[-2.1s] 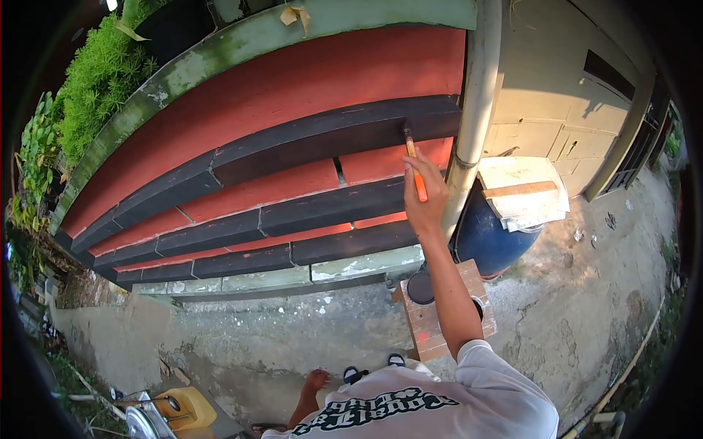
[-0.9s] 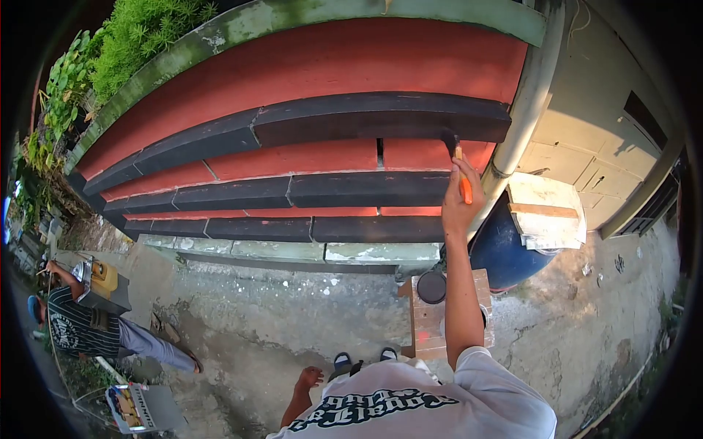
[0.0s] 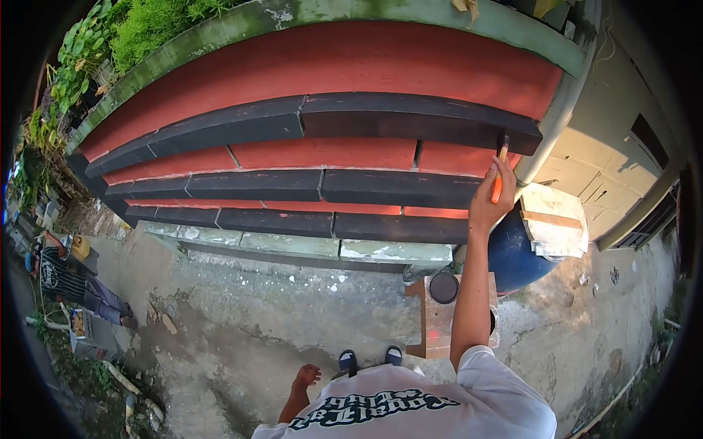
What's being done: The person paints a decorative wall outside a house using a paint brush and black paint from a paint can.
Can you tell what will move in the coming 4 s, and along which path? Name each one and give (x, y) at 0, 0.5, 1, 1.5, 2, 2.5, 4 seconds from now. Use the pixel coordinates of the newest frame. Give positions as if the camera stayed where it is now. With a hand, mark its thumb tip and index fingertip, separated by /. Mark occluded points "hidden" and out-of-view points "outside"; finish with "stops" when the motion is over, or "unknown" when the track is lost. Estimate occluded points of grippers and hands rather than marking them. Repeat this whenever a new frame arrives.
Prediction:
orange-handled paint brush: (501, 167) (319, 149) (407, 150) (297, 151) (362, 163) (386, 160) (474, 165)
left hand: (318, 367)/(320, 368) (303, 369)/(307, 370) (298, 365)/(301, 366) (290, 373)/(294, 373) (288, 367)/(291, 368) (286, 370)/(289, 370) (291, 373)/(295, 372)
right hand: (492, 165)/(494, 157) (315, 157)/(312, 148) (395, 153)/(396, 143) (295, 157)/(292, 149) (358, 168)/(357, 157) (384, 166)/(384, 157) (469, 167)/(471, 160)

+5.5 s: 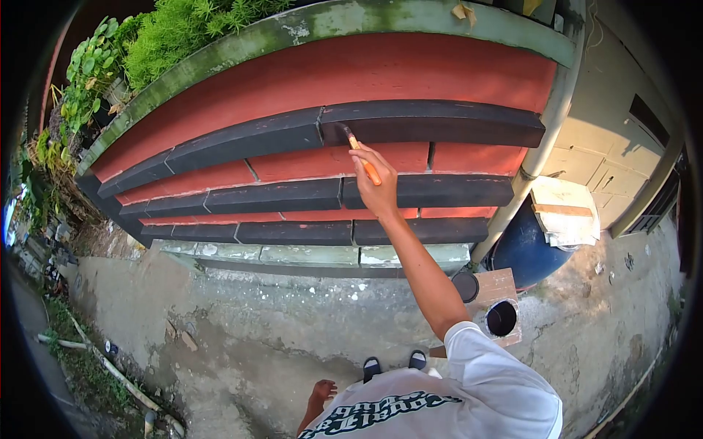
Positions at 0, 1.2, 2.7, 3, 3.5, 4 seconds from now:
orange-handled paint brush: (360, 154) (478, 164) (525, 319) (507, 319) (502, 318) (508, 319)
left hand: (332, 381)/(336, 381) (312, 377)/(316, 377) (397, 367)/(398, 367) (391, 372)/(392, 373) (378, 384)/(379, 385) (381, 382)/(382, 383)
right hand: (357, 159)/(355, 151) (473, 167)/(475, 160) (524, 319)/(524, 320) (506, 317)/(509, 317) (501, 317)/(503, 316) (508, 317)/(509, 318)

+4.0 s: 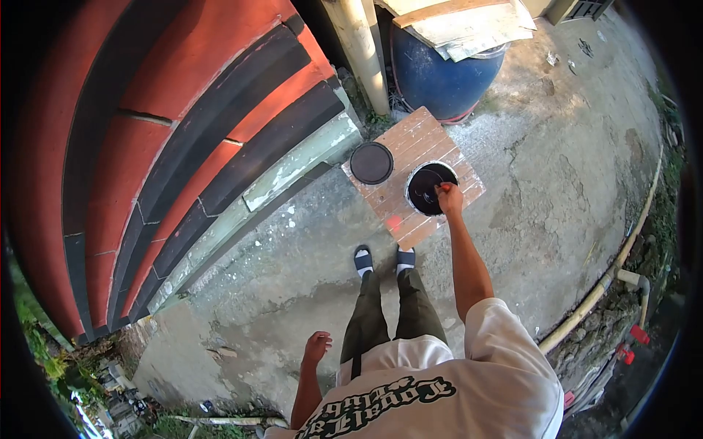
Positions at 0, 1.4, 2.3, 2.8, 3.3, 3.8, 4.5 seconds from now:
left hand: (325, 337)/(329, 334) (310, 327)/(313, 324) (277, 322)/(281, 320) (276, 317)/(281, 314) (278, 318)/(283, 315) (271, 320)/(275, 317) (279, 320)/(284, 317)

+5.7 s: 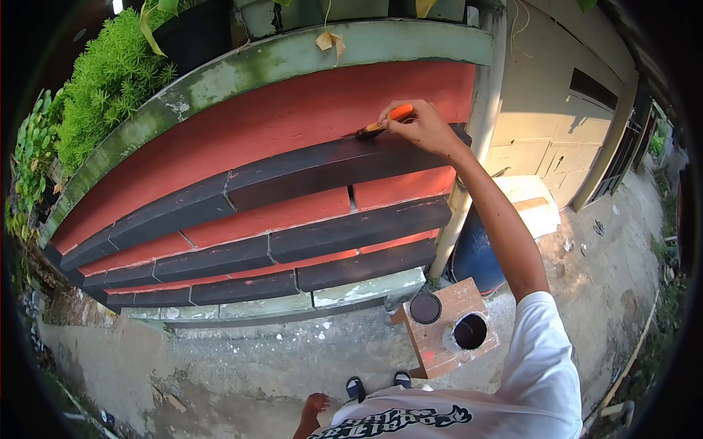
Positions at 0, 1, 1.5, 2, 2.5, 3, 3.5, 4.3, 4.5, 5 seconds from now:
orange-handled paint brush: (383, 123) (461, 117) (470, 120) (437, 126) (358, 132) (293, 144) (230, 159) (211, 151) (213, 154) (202, 172)
left hand: (326, 394)/(329, 396) (327, 390)/(330, 391) (329, 390)/(332, 391) (332, 390)/(335, 391) (308, 396)/(312, 396) (297, 398)/(300, 398) (292, 401)/(296, 401) stops
right hand: (388, 121)/(387, 122) (459, 115)/(461, 116) (470, 116)/(469, 117) (438, 124)/(436, 123) (356, 132)/(359, 131) (290, 145)/(295, 143) (226, 161)/(235, 161) (205, 144)/(217, 147) (208, 157)/(218, 154) (197, 172)/(205, 163)

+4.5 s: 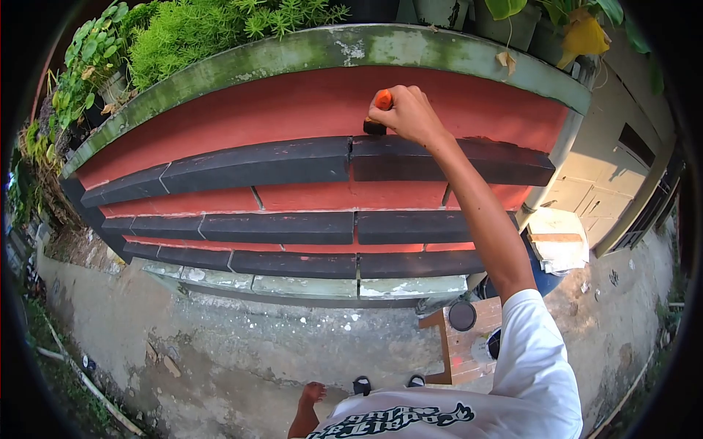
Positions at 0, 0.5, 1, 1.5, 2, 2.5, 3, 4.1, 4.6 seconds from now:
orange-handled paint brush: (379, 112) (351, 126) (360, 121) (382, 116) (433, 120) (382, 113) (452, 117) (418, 113) (506, 122)
left hand: (324, 385)/(326, 386) (322, 387)/(325, 388) (322, 386)/(326, 387) (325, 390)/(328, 391) (326, 386)/(329, 388) (327, 384)/(329, 385) (325, 384)/(327, 384) (333, 389)/(336, 391) (341, 382)/(343, 382)
right hand: (376, 112)/(381, 113) (350, 124)/(356, 119) (359, 122)/(367, 120) (378, 108)/(389, 114) (440, 103)/(444, 117) (383, 96)/(392, 107) (444, 102)/(454, 104) (423, 94)/(427, 108) (506, 106)/(513, 116)

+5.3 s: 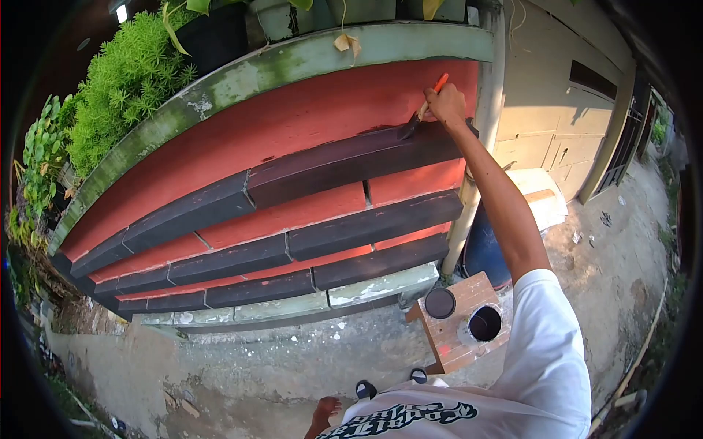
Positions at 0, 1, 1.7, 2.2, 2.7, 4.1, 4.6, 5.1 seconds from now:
orange-handled paint brush: (424, 108) (493, 98) (483, 98) (486, 95) (487, 99) (249, 147) (232, 142) (229, 152)
left hand: (336, 398)/(340, 399) (359, 384)/(362, 384) (365, 385)/(368, 385) (363, 386)/(366, 385) (359, 386)/(362, 386) (309, 400)/(313, 400) (304, 403)/(309, 404) (303, 404)/(308, 404)
right hand: (428, 89)/(437, 99) (497, 82)/(499, 92) (486, 82)/(491, 90) (489, 80)/(494, 88) (489, 80)/(494, 91) (233, 135)/(249, 137) (222, 131)/(235, 133) (214, 141)/(230, 141)

